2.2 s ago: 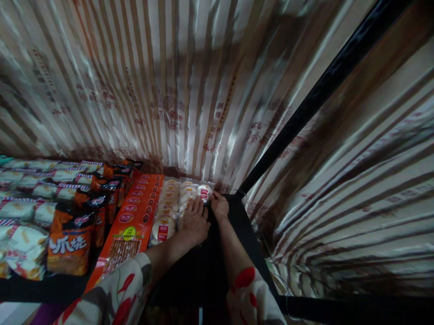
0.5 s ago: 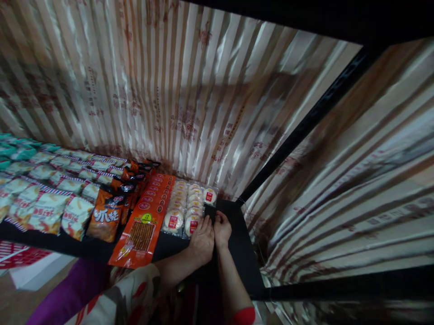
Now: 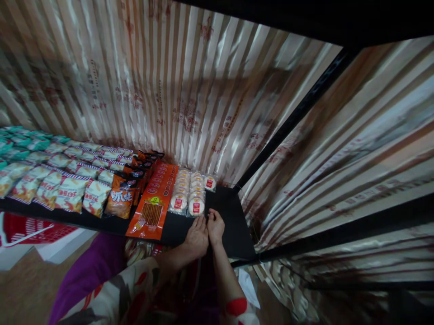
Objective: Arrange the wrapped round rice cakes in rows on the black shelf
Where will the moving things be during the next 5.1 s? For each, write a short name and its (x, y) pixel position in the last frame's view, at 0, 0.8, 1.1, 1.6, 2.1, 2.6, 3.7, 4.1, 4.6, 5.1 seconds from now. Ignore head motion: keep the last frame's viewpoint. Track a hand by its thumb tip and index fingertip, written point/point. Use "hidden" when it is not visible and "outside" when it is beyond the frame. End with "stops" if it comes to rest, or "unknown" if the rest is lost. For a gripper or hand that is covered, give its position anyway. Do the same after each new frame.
wrapped round rice cake with red label: (197, 207) (196, 207) (197, 207) (202, 211) (214, 209) (217, 199) (212, 187) stops
left hand: (208, 240)/(208, 224) (194, 231)/(195, 215) (193, 230)/(197, 218) (197, 232)/(203, 225) (210, 231)/(213, 221) (218, 223)/(217, 207) (214, 211)/(215, 201) stops
right hand: (212, 215)/(209, 211) (202, 210)/(203, 207) (203, 211)/(204, 209) (208, 215)/(208, 213) (219, 213)/(220, 212) (221, 203)/(222, 203) (217, 191)/(216, 191) (216, 191)/(215, 191) (216, 192)/(215, 191) (220, 194)/(219, 191)

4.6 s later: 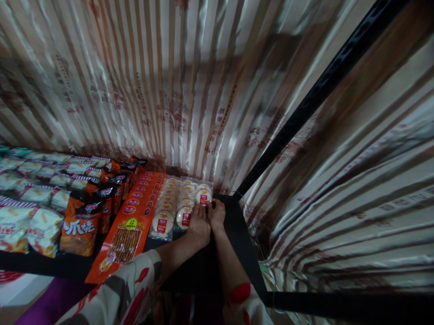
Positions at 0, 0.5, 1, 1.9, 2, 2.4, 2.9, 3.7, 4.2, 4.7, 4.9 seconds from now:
wrapped round rice cake with red label: (184, 217) (184, 217) (184, 217) (187, 220) (190, 221) (204, 221) (210, 211) (204, 205) stops
left hand: (208, 231)/(209, 214) (209, 232)/(207, 216) (200, 253)/(199, 231) (191, 258)/(191, 239) (192, 259)/(193, 240) (205, 259)/(205, 239) (212, 241)/(211, 226) (209, 235)/(206, 219) stops
right hand: (210, 203)/(210, 201) (215, 206)/(214, 202) (205, 217)/(201, 213) (195, 224)/(196, 223) (198, 225)/(198, 224) (213, 226)/(212, 223) (217, 216)/(217, 212) (212, 209)/(212, 206) (213, 209)/(211, 205) (213, 208)/(213, 205) (221, 202)/(219, 200)

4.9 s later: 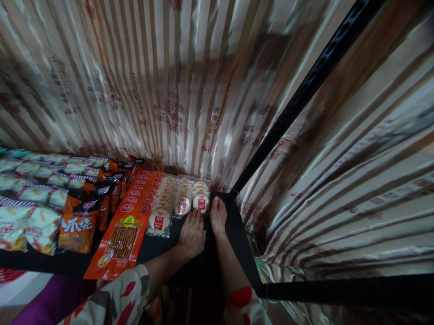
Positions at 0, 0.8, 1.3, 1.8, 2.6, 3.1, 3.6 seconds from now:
right hand: (217, 199)/(215, 197) (212, 188)/(207, 187) (210, 188)/(205, 187) (208, 188)/(204, 187) (207, 188)/(204, 187) (211, 190)/(208, 187) (215, 203)/(211, 198)

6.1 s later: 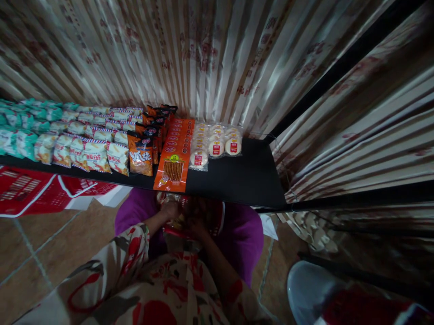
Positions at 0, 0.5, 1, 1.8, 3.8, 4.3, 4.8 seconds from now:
right hand: (186, 219)/(185, 225) (184, 222)/(181, 217) (184, 217)/(180, 215) (183, 219)/(181, 220) unknown

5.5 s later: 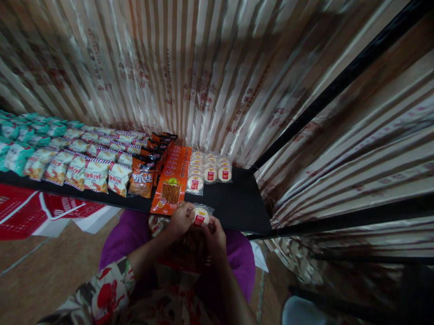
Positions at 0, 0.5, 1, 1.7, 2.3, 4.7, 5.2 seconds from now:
wrapped round rice cake with red label: (201, 216) (196, 204) (195, 196) (195, 191) stops
left hand: (192, 212)/(195, 210) (188, 203)/(190, 194) (190, 207)/(193, 198) stops
right hand: (203, 224)/(206, 217) (201, 207)/(202, 203) (201, 198)/(201, 196) (201, 193)/(201, 190) (201, 191)/(202, 189) unknown

